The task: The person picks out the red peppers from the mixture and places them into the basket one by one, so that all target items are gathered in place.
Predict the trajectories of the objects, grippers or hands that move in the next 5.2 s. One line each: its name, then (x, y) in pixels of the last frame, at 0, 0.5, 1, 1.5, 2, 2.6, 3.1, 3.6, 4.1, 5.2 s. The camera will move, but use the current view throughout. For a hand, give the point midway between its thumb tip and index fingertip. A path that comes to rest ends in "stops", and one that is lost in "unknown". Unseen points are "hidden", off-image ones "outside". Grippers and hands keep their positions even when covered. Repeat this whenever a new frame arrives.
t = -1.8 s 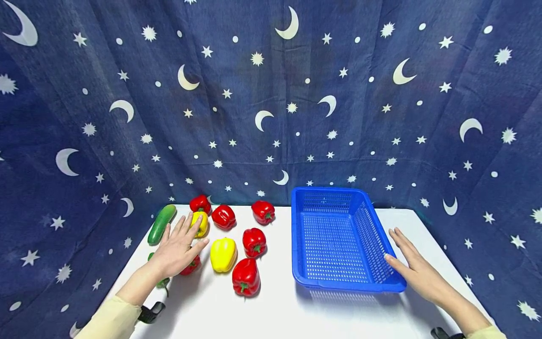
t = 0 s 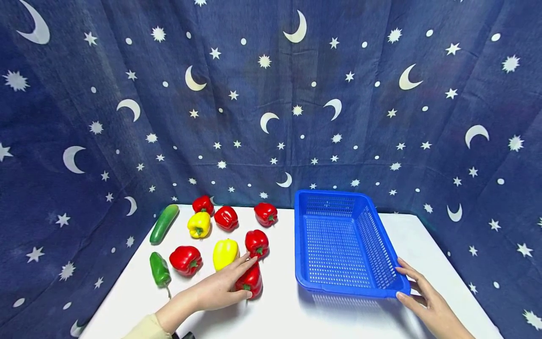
red bell pepper: (252, 280) (252, 280) (253, 280) (253, 280) (253, 280) (254, 280) (256, 280) (261, 278) (275, 246) (315, 219)
left hand: (255, 277) (256, 280) (257, 280) (257, 279) (257, 278) (256, 278) (258, 279) (262, 276) (276, 244) (316, 217)

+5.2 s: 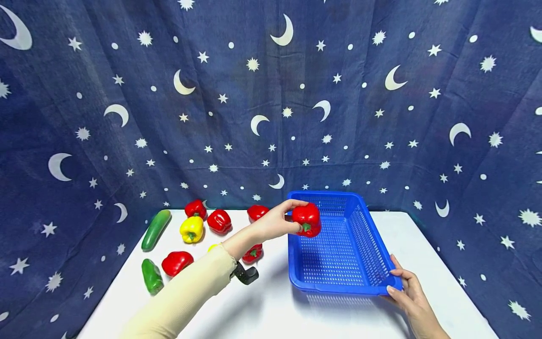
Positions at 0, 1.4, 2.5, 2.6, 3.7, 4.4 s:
red bell pepper: (307, 219) (342, 210) (343, 217) (342, 217) (337, 223) (342, 221)
left hand: (308, 218) (344, 208) (344, 215) (344, 216) (338, 222) (340, 219)

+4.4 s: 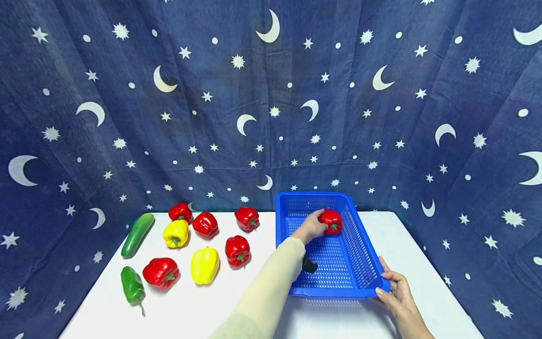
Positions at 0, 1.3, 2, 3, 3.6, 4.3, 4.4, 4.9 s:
left hand: (329, 220) (329, 206) (333, 209) (318, 209) (281, 208) (251, 221) (246, 224) (238, 236)

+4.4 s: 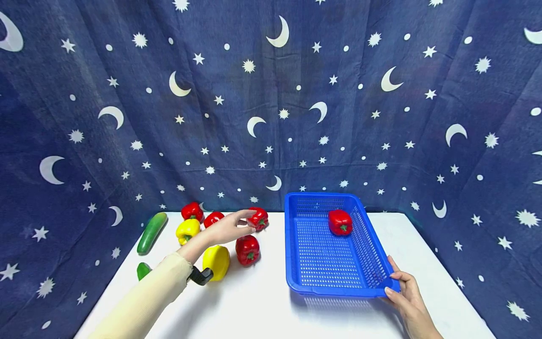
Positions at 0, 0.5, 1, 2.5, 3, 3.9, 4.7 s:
red bell pepper: (247, 250) (247, 250) (247, 250) (258, 249) stops
left hand: (256, 223) (248, 234) (247, 245) (258, 247) stops

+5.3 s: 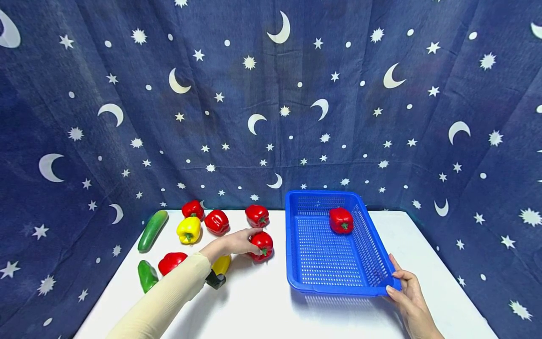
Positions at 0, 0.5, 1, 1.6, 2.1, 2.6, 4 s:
red bell pepper: (261, 246) (259, 239) (262, 222) (278, 214) (303, 211) (316, 212) (326, 213)
left hand: (264, 244) (263, 237) (264, 221) (281, 212) (306, 210) (319, 209) (329, 210)

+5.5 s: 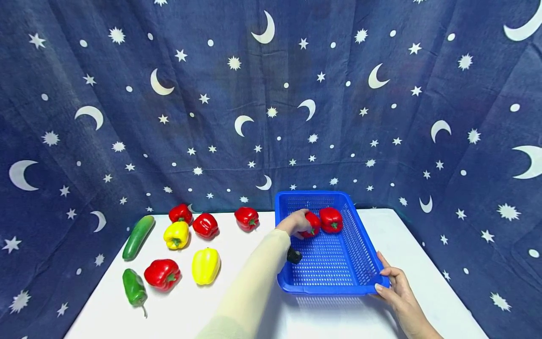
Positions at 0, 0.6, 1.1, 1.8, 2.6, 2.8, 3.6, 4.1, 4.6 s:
left hand: (312, 222) (311, 221) (309, 218) (310, 209) (323, 200) (322, 201) (302, 204) (282, 205) (264, 208)

